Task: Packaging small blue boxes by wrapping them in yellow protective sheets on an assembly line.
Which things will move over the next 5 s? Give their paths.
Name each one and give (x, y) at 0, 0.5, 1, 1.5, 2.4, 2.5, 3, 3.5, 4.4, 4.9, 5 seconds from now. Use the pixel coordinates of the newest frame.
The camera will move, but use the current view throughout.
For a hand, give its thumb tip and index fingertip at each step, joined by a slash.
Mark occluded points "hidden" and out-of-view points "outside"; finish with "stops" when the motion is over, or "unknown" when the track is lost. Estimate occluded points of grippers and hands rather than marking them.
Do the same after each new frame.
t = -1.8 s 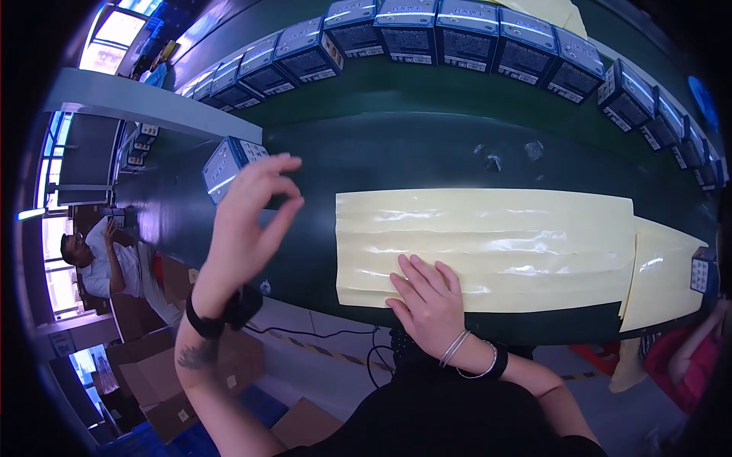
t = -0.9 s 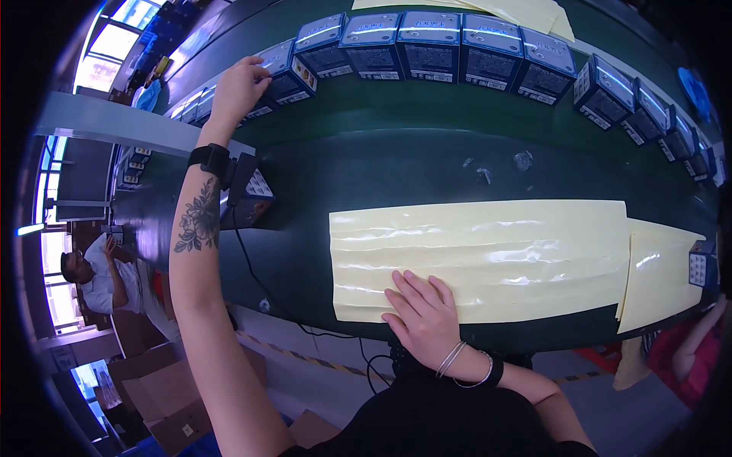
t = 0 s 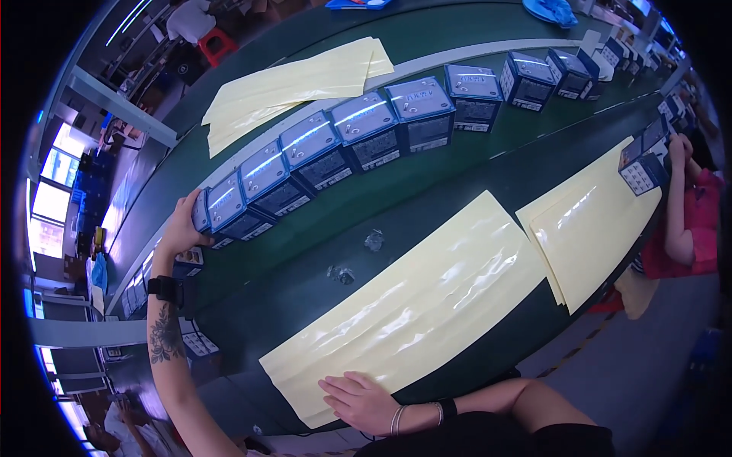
blue box with open lid: hidden hidden hidden hidden hidden hidden hidden (437, 410) (437, 410) (293, 375) (247, 396)
small blue box: (208, 216) (206, 225) (154, 273) stops
small blue box: (234, 208) (220, 221) (173, 266) stops
small blue box: (272, 181) (251, 196) (203, 241) stops
small blue box: (315, 152) (282, 172) (241, 211) stops
small blue box: (366, 129) (324, 150) (294, 182) stops
small blue box: (420, 113) (400, 111) hidden hidden hidden hidden (341, 155) stops
left hand: (206, 243)/(198, 189) (221, 236)/(205, 184) (197, 400)/(191, 386) (225, 402)/(218, 391) (229, 405)/(224, 402) (230, 406)/(225, 403) (196, 333)/(187, 326) (184, 247)/(175, 243) (177, 255)/(171, 243) (340, 390)/(329, 301) (305, 390)/(278, 310)
right hand: (339, 411)/(329, 397) (237, 414)/(232, 403) (232, 411)/(223, 398) (229, 403)/(220, 388) (235, 407)/(226, 391) (235, 407)/(226, 391) (256, 396)/(246, 373) (253, 401)/(246, 379) (250, 401)/(245, 382) (257, 402)/(255, 384) (258, 403)/(255, 387)

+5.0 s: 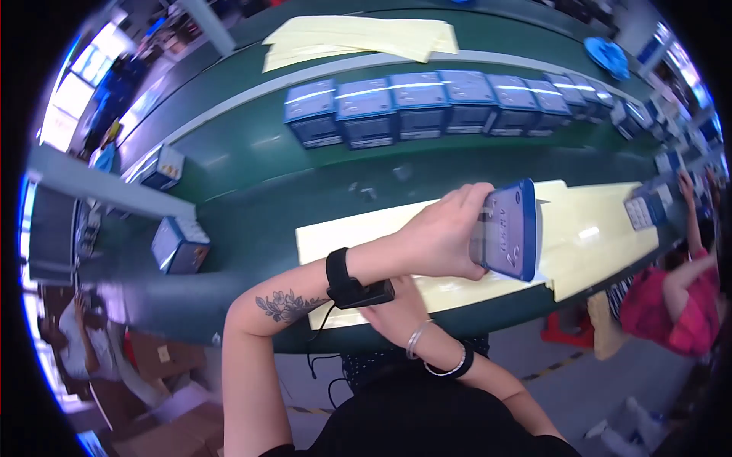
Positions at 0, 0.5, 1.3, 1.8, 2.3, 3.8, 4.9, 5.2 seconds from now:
blue box with open lid: (503, 231) (193, 312) (128, 257) stops
left hand: (474, 267)/(482, 185) (207, 335)/(184, 319) (345, 313)/(344, 291) (350, 315)/(351, 308) (311, 172)/(303, 156) (415, 300)/(421, 290) (424, 295)/(426, 288) (405, 199)/(402, 186)
right hand: (356, 305)/(358, 285) (368, 311)/(363, 285) (366, 314)/(357, 284) (371, 314)/(366, 292) (380, 318)/(375, 293) (435, 302)/(436, 278) unknown

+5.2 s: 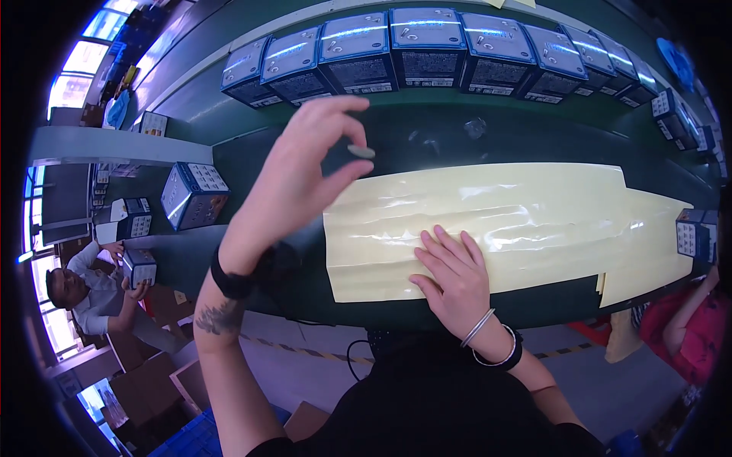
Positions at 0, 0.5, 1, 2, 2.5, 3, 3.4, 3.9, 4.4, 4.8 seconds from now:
yellow glossy backing sheet: (476, 228) (476, 228) (474, 221) (474, 240) (471, 245) stops
left hand: (362, 164)/(353, 149) (339, 65)/(331, 53) (371, 161)/(378, 129) (346, 271)/(348, 247) (378, 266)/(383, 251) (374, 271)/(376, 261) (373, 270)/(382, 251) (370, 274)/(371, 264) (287, 83)/(277, 78) (280, 77)/(273, 72)
right hand: (415, 278)/(418, 253) (413, 278)/(416, 252) (444, 263)/(439, 224) (425, 275)/(414, 239) (390, 270)/(391, 243) (386, 272)/(387, 244) (385, 271)/(391, 234) (374, 284)/(392, 231) stops

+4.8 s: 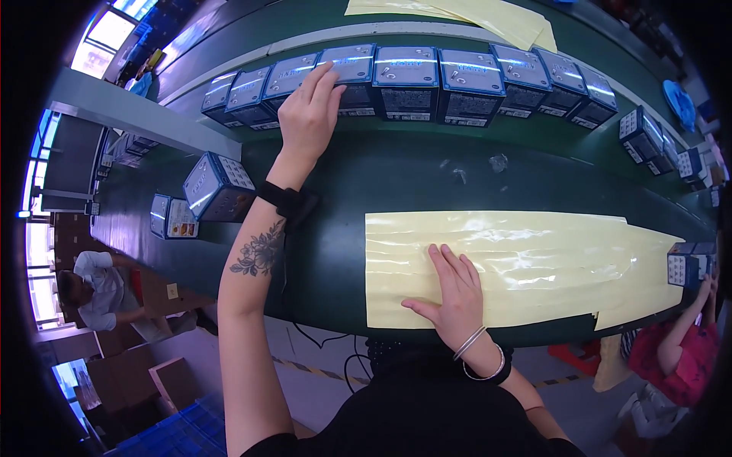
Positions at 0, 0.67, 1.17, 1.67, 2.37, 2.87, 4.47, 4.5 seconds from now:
left hand: (341, 85)/(337, 77) (390, 224)/(401, 199) (399, 285)/(405, 274) (389, 290)/(398, 282) (345, 86)/(342, 75) (336, 90)/(337, 82) (375, 289)/(377, 282) (375, 288)/(376, 281)
right hand: (404, 302)/(432, 249) (416, 291)/(426, 257) (416, 292)/(424, 266) (413, 294)/(422, 265) unknown

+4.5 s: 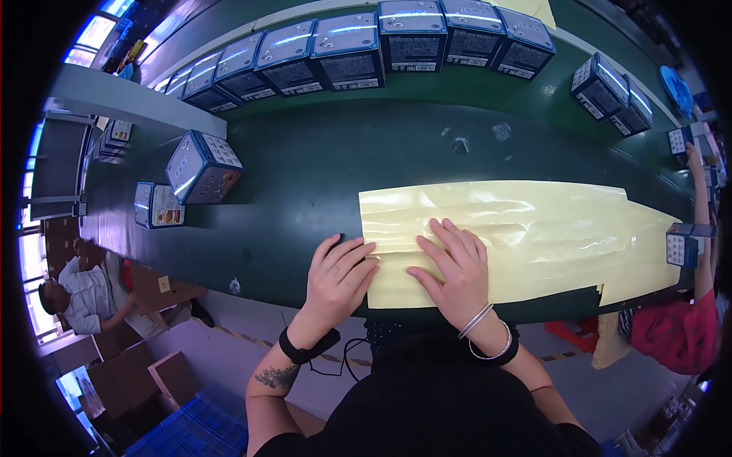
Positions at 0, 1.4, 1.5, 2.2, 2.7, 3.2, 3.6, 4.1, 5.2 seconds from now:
small blue box: (349, 51) (310, 54) (293, 65) stops
left hand: (372, 267)/(373, 259) (315, 83)/(321, 53) (317, 115)/(325, 80) (382, 295)/(384, 277) (381, 292)/(382, 289) (344, 258)/(340, 249) (318, 75)/(312, 65) (311, 41)/(306, 33) (370, 263)/(380, 251)

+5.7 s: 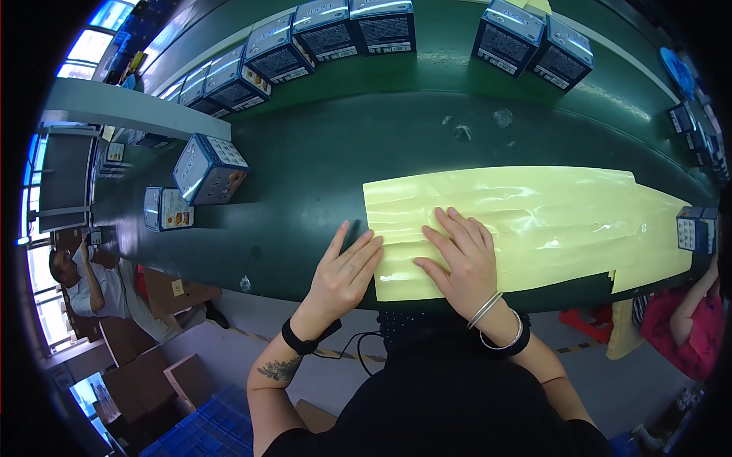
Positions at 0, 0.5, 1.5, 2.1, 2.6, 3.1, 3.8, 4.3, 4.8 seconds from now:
left hand: (370, 264)/(379, 248) (367, 266)/(380, 250) (383, 273)/(386, 262) (378, 276)/(382, 272) (378, 272)/(382, 264) (374, 274)/(378, 270) (227, 83)/(221, 75) (240, 61)/(235, 57) (229, 67)/(229, 57)

